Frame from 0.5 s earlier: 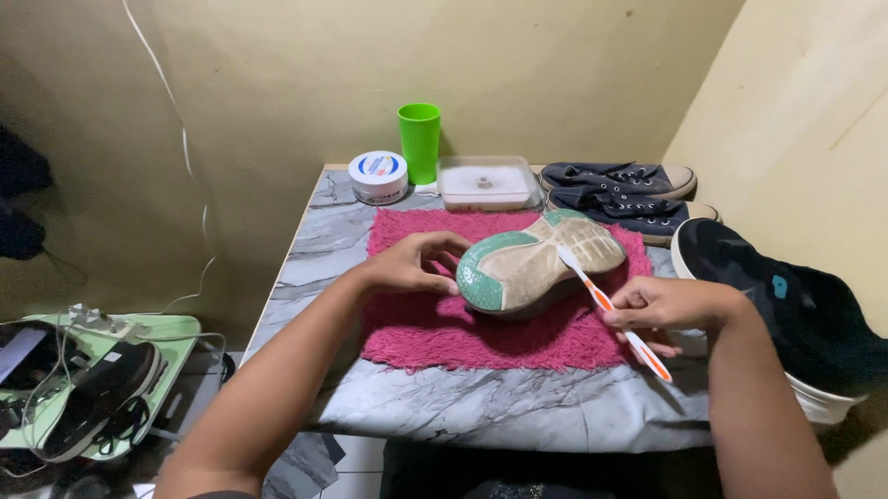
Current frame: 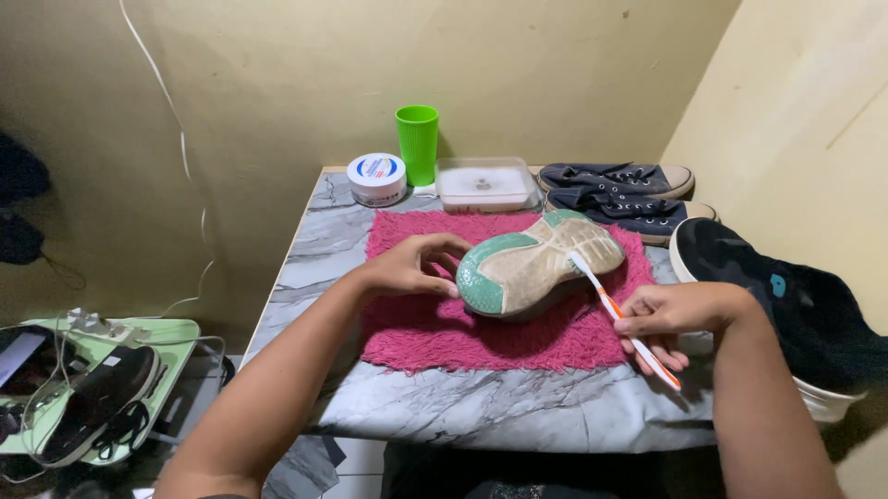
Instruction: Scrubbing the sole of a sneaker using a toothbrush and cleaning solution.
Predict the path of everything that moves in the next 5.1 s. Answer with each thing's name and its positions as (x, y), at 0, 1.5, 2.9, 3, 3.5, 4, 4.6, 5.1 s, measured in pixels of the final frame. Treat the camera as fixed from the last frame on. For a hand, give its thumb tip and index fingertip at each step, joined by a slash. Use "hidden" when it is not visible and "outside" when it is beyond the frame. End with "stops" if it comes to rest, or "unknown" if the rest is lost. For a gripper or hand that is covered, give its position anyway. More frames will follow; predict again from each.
white and orange toothbrush: (620, 319) (617, 262) (577, 241) (593, 247) (607, 253) (601, 248) (574, 241) (581, 242)
right hand: (614, 333)/(634, 355) (619, 269)/(615, 301) (581, 254)/(572, 240) (605, 260)/(592, 251) (617, 263)/(602, 252) (608, 257)/(593, 243) (587, 252)/(575, 241) (597, 250)/(583, 240)

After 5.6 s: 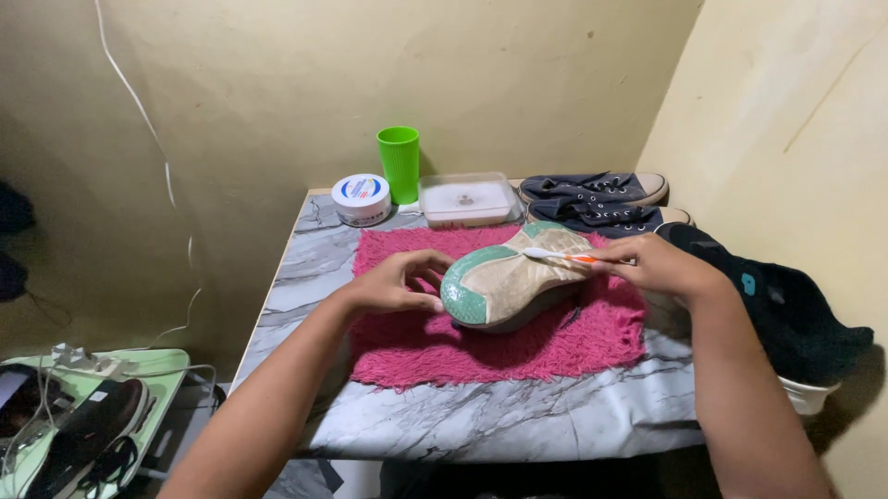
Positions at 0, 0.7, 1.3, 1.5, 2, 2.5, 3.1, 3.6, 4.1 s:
white and orange toothbrush: (583, 259) (558, 255) (574, 248) (575, 247) (566, 252) (562, 252) (574, 252) (587, 248) (564, 251)
right hand: (597, 267)/(583, 256) (566, 265)/(554, 250) (582, 255)/(567, 243) (583, 256)/(570, 246) (574, 257)/(562, 250) (572, 259)/(557, 250) (582, 262)/(571, 253) (598, 255)/(587, 256) (571, 261)/(561, 250)

